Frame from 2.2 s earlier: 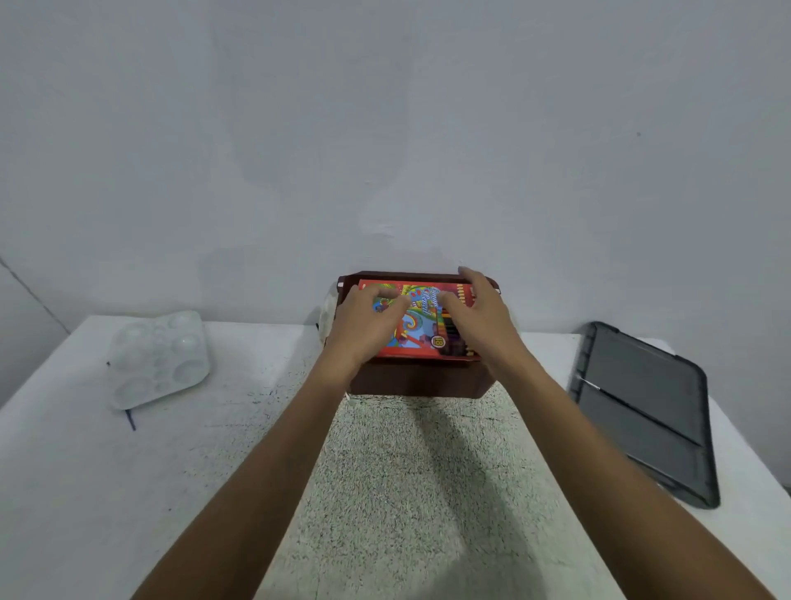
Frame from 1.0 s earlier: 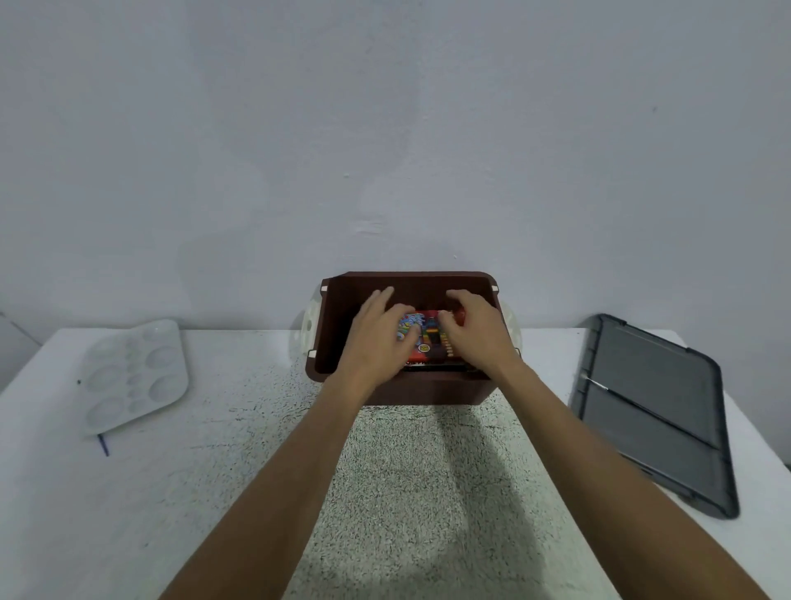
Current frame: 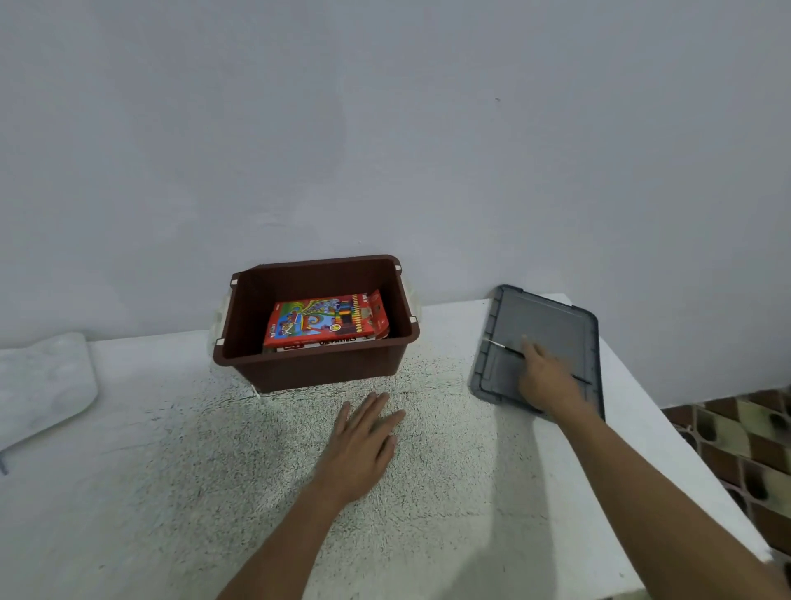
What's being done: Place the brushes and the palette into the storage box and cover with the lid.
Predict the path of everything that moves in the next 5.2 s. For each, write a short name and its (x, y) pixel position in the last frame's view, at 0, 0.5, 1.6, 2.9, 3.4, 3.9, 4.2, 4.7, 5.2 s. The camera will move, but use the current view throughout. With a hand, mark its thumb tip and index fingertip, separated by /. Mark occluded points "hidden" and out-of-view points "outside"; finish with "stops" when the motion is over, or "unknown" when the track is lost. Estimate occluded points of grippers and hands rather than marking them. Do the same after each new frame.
black paintbrush: (531, 358) (520, 366) (357, 406) (280, 420) (255, 456) (238, 458) (208, 472) (180, 476) (183, 486)
black paintbrush: hidden hidden hidden (225, 420) (246, 450) (224, 457) (206, 473) (172, 479) (180, 486)
thin blue paintbrush: (2, 466) (2, 466) (2, 466) (2, 466) (2, 466) (2, 466) (2, 466) outside outside
left hand: (392, 435)/(398, 409) (392, 435)/(402, 408) (258, 417)/(248, 407) (193, 370)/(178, 339) (228, 393)/(228, 366) (203, 393)/(201, 375) (84, 407)/(90, 403) outside outside
right hand: (531, 373)/(524, 343) (522, 368)/(519, 370) (354, 403)/(354, 408) (277, 418)/(269, 422) (247, 429)/(232, 434) (226, 443)/(213, 446) (198, 454)/(184, 460) (170, 466)/(153, 471) (172, 474)/(157, 480)

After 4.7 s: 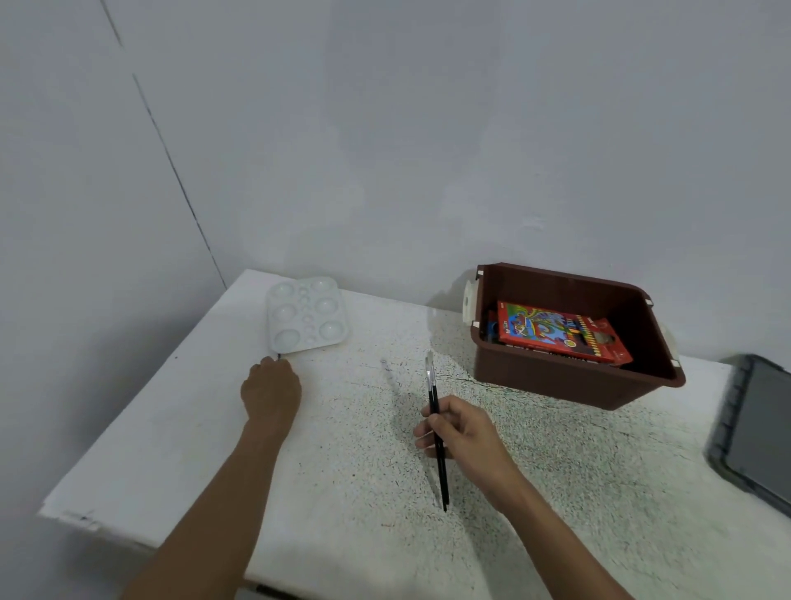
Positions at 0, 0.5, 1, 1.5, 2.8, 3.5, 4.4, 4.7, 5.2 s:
brown storage box: (570, 339) (570, 339) (570, 339) (570, 339) (570, 343) (578, 423) (563, 439) (571, 438) (571, 438)
black paintbrush: (439, 432) (437, 440) (475, 432) (520, 446) (636, 349) (644, 437) (564, 399) (536, 400) (543, 392)
black paintbrush: (436, 432) (440, 440) (472, 432) (517, 446) (636, 349) (644, 437) (564, 399) (536, 400) (543, 392)
thin blue paintbrush: (279, 356) (242, 346) (433, 370) (522, 429) (636, 346) (642, 433) (566, 398) (536, 399) (550, 391)
left hand: (278, 375)/(279, 380) (255, 381)/(244, 380) (422, 414)/(428, 408) (488, 479)/(499, 473) (529, 363)/(527, 334) (527, 465)/(523, 456) (491, 368)/(490, 338) stops
right hand: (435, 420)/(423, 418) (433, 427)/(422, 427) (474, 413)/(468, 411) (524, 434)/(512, 430) (663, 377)/(658, 363) (674, 469)/(665, 447) (574, 428)/(570, 389) (550, 420)/(541, 383) (550, 431)/(549, 399)

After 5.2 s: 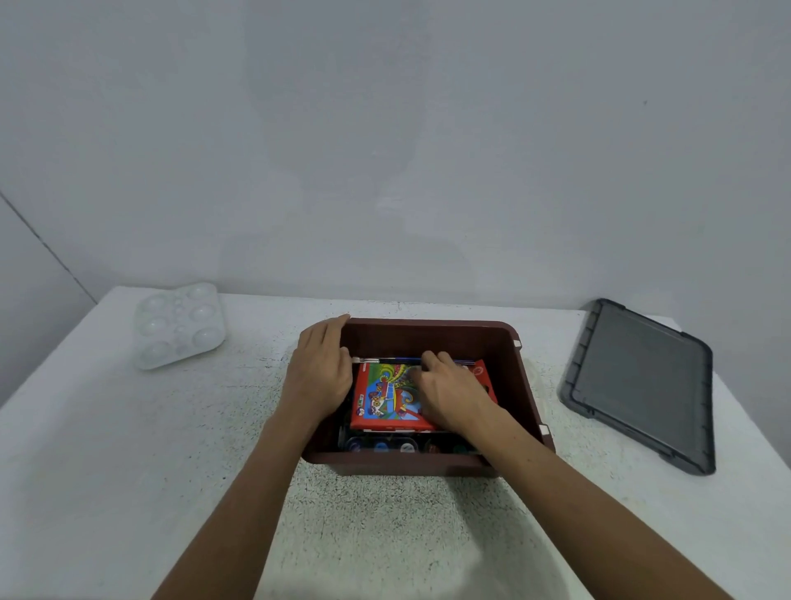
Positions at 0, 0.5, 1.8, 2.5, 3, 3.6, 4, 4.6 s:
white paint palette: (179, 325) (179, 325) (173, 321) (196, 295) (329, 292) (434, 335) (430, 376) (425, 390)
left hand: (343, 349)/(343, 319) (341, 343)/(341, 317) (136, 357)/(125, 350) (132, 313)/(141, 299) (242, 271)/(264, 274) (366, 312)/(368, 301) (374, 381)/(401, 368) (368, 412)/(396, 394)
right hand: (410, 396)/(413, 366) (410, 388)/(412, 360) (214, 341)/(220, 323) (238, 281)/(240, 289) (387, 257)/(375, 268) (505, 329)/(506, 331) (489, 385)/(464, 376) (478, 421)/(448, 394)

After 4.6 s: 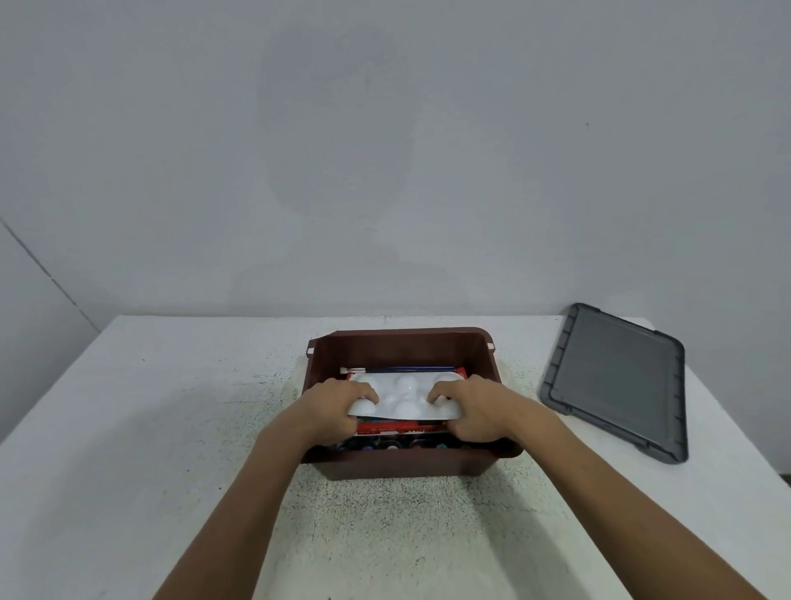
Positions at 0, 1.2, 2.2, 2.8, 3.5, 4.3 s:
gray plastic lid: (618, 379) (618, 379) (646, 379) (607, 305) (434, 294) (404, 359)
left hand: (353, 417)/(379, 400) (560, 349)/(562, 343) (580, 371)/(575, 369) (551, 314)/(553, 304) (335, 276)/(344, 258) (309, 345)/(305, 335)
right hand: (454, 420)/(427, 397) (601, 358)/(590, 344) (732, 409)/(731, 403) (691, 339)/(699, 323) (548, 303)/(539, 289) (501, 341)/(494, 333)

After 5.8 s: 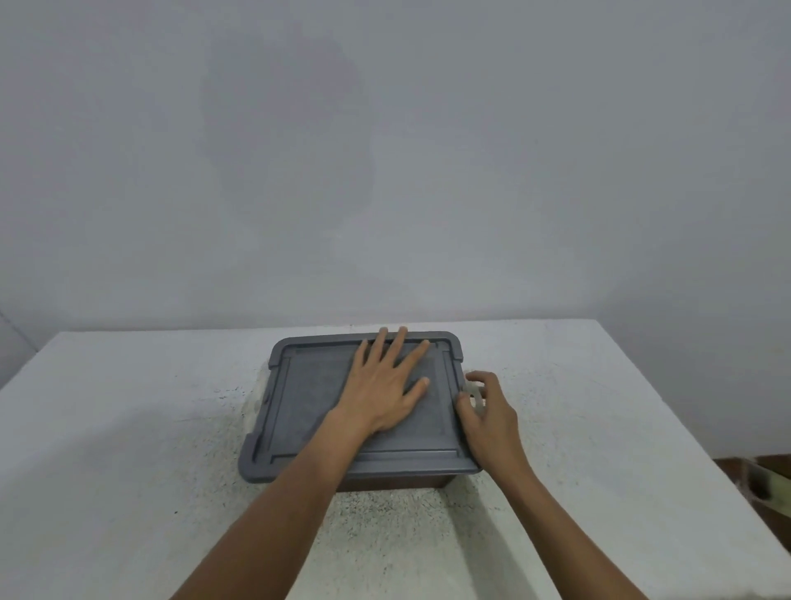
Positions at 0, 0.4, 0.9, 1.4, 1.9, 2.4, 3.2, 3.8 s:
left hand: (426, 378)/(423, 337) (429, 381)/(428, 343) (427, 382)/(427, 344) (399, 377)/(404, 345) (295, 383)/(267, 365) (294, 380)/(272, 366) (251, 394)/(278, 393) (278, 386)/(275, 389)
right hand: (462, 391)/(465, 375) (462, 393)/(467, 386) (456, 397)/(458, 384) (459, 384)/(460, 361) (394, 355)/(425, 337) (354, 364)/(365, 337) (297, 370)/(306, 331) (296, 371)/(306, 331)

